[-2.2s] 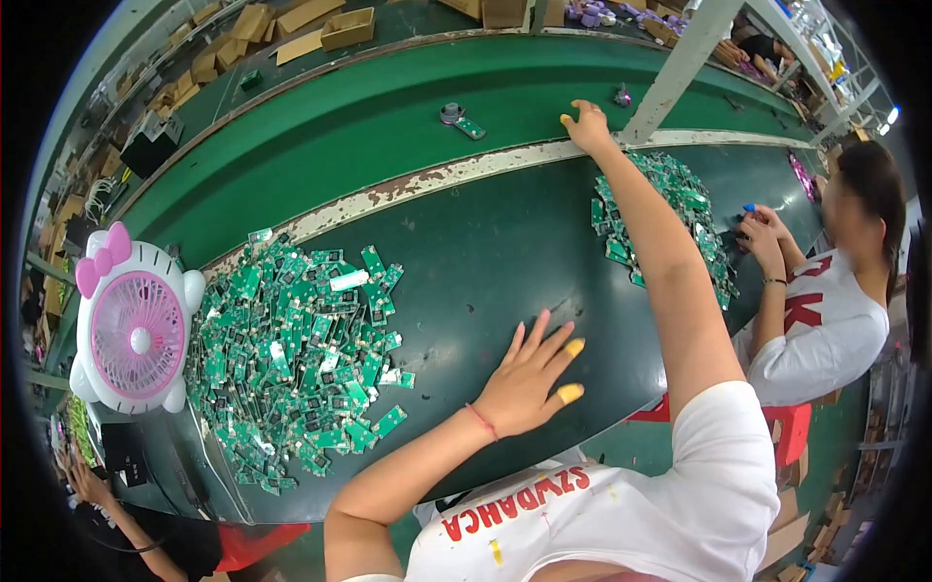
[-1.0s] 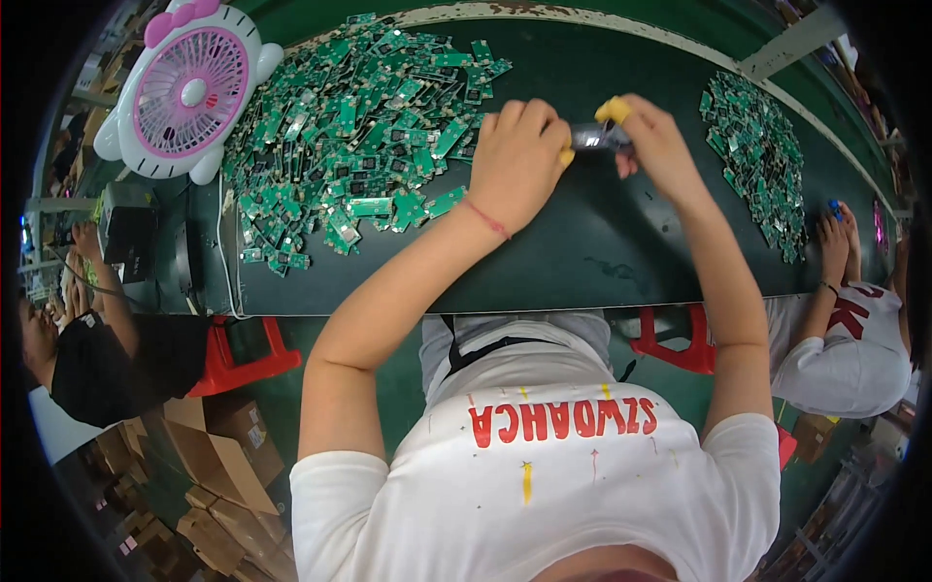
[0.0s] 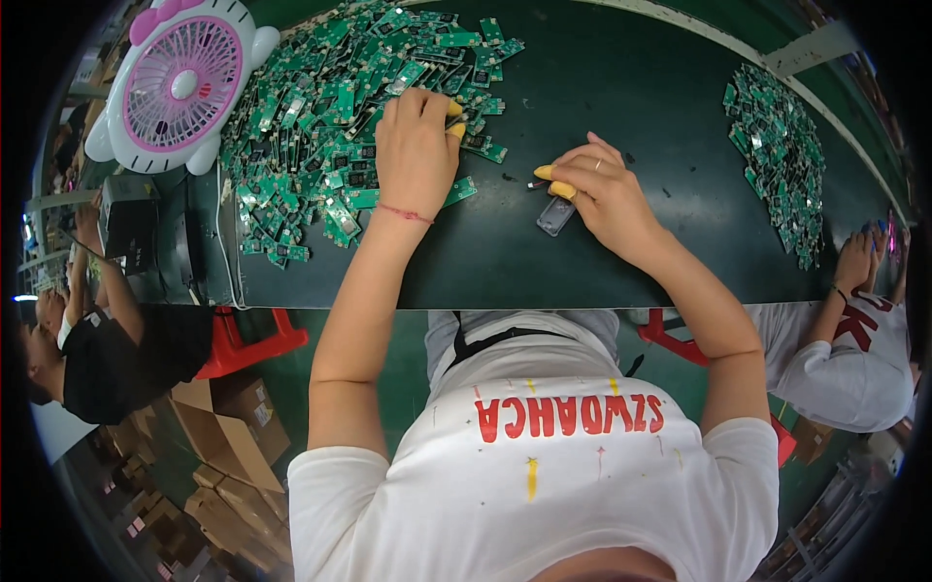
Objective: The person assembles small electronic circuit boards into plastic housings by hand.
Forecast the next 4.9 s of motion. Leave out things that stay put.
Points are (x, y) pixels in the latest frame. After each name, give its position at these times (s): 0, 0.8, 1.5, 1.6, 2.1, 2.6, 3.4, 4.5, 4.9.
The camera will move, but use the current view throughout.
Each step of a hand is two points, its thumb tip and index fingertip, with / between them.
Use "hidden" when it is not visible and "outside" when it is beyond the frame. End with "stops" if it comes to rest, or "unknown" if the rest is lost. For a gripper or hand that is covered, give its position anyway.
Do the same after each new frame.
gray and magenta plastic housing: (556, 214) (565, 173) (574, 176) (592, 175) (595, 174) (592, 177) (548, 163) (552, 126) (534, 95)
green circuit board: hidden (537, 92) (531, 92) (548, 101) (561, 113) (565, 122) (552, 108) (570, 73) (559, 128)
left hand: (449, 130)/(448, 109) (529, 113)/(555, 71) (523, 121)/(550, 80) (532, 125)/(565, 88) (529, 132)/(575, 91) (526, 132)/(580, 92) (549, 123)/(590, 145) (563, 131)/(547, 76) (540, 106)/(519, 46)
right hand: (566, 183)/(552, 174) (567, 128)/(550, 119) (577, 142)/(568, 131) (582, 130)/(570, 131) (589, 127)/(563, 136) (593, 140)/(563, 142) (566, 144)/(572, 133) (596, 116)/(580, 95) (569, 130)/(561, 96)

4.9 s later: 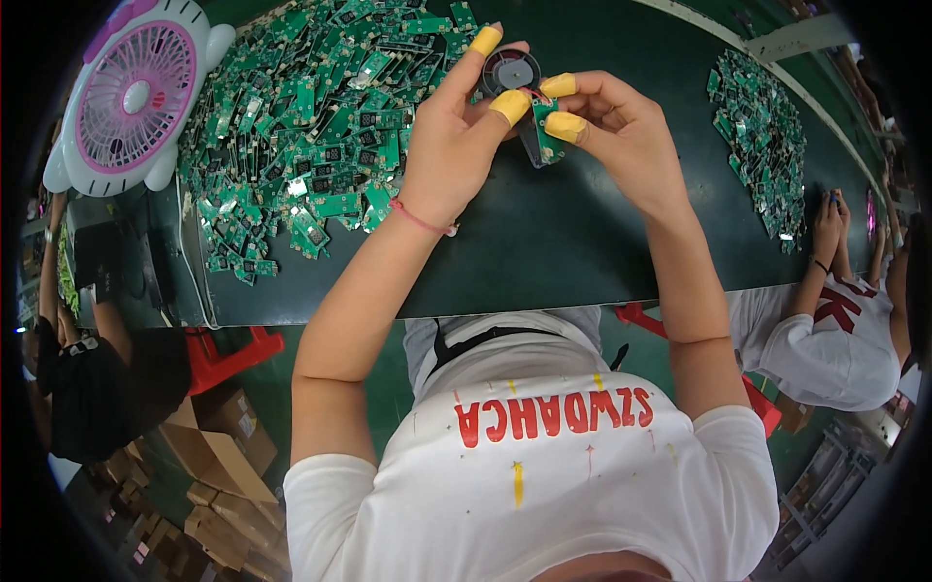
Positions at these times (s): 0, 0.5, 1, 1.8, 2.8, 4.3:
gray and magenta plastic housing: (518, 90) (519, 90) (508, 85) outside outside outside
green circuit board: (548, 128) (535, 133) (522, 122) outside outside outside
left hand: (521, 100)/(497, 35) (507, 89)/(497, 25) (488, 86)/(486, 31) (571, 183)/(577, 137) (585, 166)/(599, 156) (583, 171)/(603, 168)
right hand: (553, 126)/(543, 88) (547, 129)/(543, 93) (529, 122)/(538, 86) outside (597, 47)/(589, 37) (593, 57)/(582, 47)

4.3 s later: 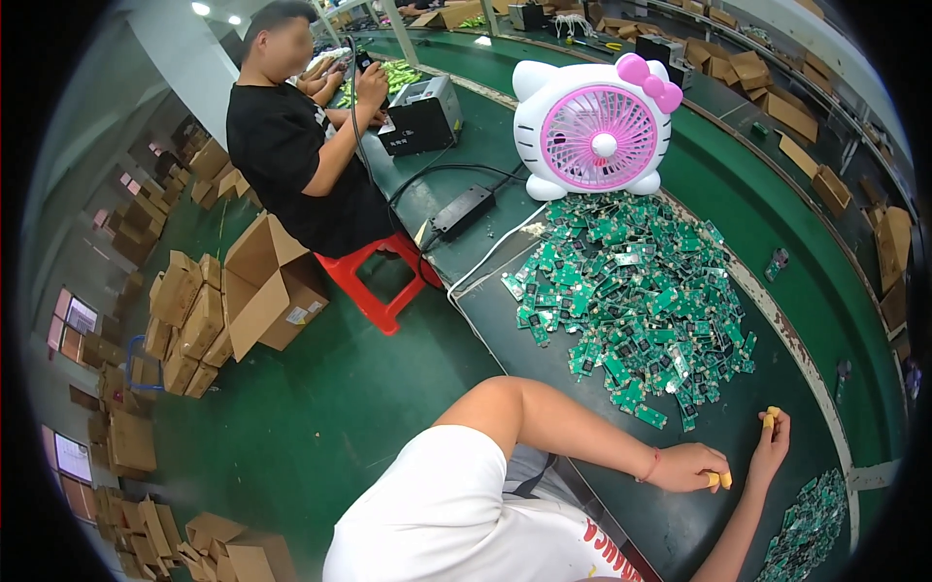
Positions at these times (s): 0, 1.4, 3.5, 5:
left hand: (710, 479)/(719, 486) (685, 468)/(703, 476) stops
right hand: (769, 421)/(770, 411) (750, 410)/(756, 405) stops

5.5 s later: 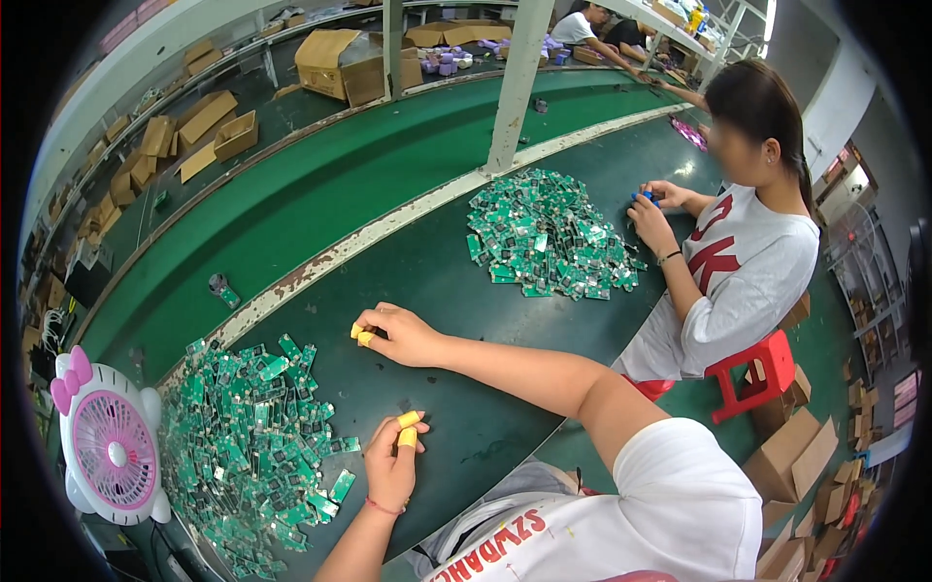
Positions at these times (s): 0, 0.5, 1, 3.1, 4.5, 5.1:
gray and magenta plastic housing: (540, 105) (540, 105) (540, 105) hidden hidden (378, 240)
right hand: (364, 341)/(361, 333) (366, 341)/(362, 333) (364, 343)/(360, 333) (363, 343)/(361, 333) (472, 130)/(483, 115) (394, 234)/(377, 218)

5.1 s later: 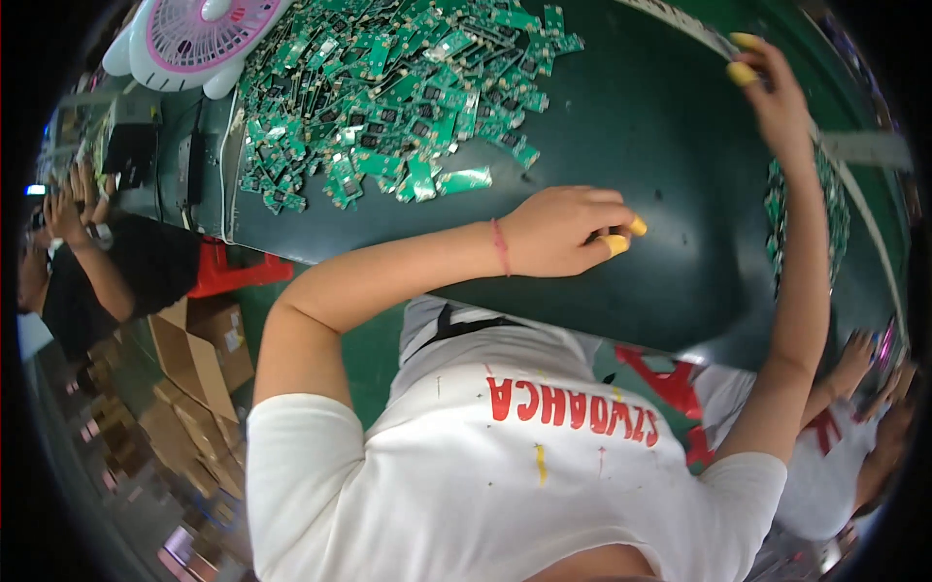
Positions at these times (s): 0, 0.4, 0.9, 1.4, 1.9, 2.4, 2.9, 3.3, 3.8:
gray and magenta plastic housing: (748, 63) (599, 173) (587, 179) (589, 180) (599, 171) (575, 189) (605, 212) (573, 186) (609, 224)
green circuit board: hidden hidden (534, 111) (582, 102) (576, 102) (587, 105) (591, 135) (572, 113) (597, 148)
left hand: (619, 251)/(632, 241) (510, 148)/(531, 130) (510, 119)/(531, 101) (569, 115)/(597, 97) (558, 126)/(596, 97) (558, 134)/(597, 112) (553, 138)/(607, 111) (565, 144)/(598, 125) (559, 146)/(621, 127)
right hand: (752, 75)/(751, 50) (624, 203)/(612, 178) (615, 198)/(602, 176) (612, 187)/(607, 171) (605, 149)/(591, 145) (585, 159)/(582, 155) (611, 158)/(587, 156) (600, 156)/(595, 146) (611, 167)/(596, 164)

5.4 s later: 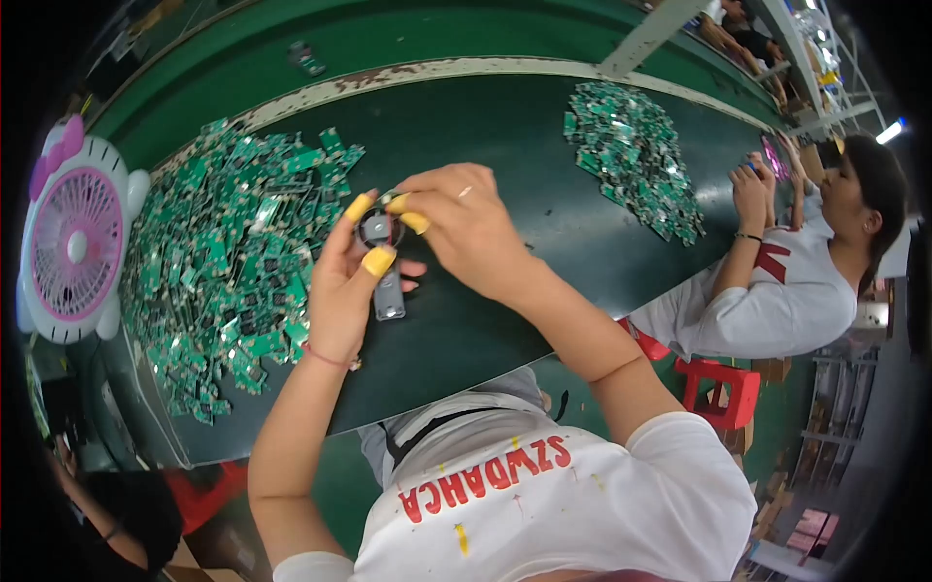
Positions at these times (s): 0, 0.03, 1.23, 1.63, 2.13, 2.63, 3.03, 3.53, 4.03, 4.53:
gray and magenta plastic housing: (384, 256) (386, 252) (347, 233) (368, 129) (395, 1) stops
green circuit board: (389, 199) (393, 197) (352, 268) (371, 152) (401, 9) stops
left hand: (390, 245)/(380, 199) (391, 248)/(375, 198) (367, 224)/(342, 174) (407, 276)/(358, 207) (428, 282)/(422, 234) (419, 273)/(424, 238) (409, 278)/(420, 242) (404, 277)/(418, 252) (398, 286)/(421, 264) (403, 281)/(418, 255)
right hand: (420, 222)/(407, 213) (420, 218)/(404, 208) (389, 257)/(383, 247) (387, 152)/(394, 171) (448, 32)/(454, 33) (422, 150)/(432, 118) (423, 185)/(429, 151) (422, 187)/(426, 159) (420, 187)/(422, 168) (421, 186)/(422, 169)

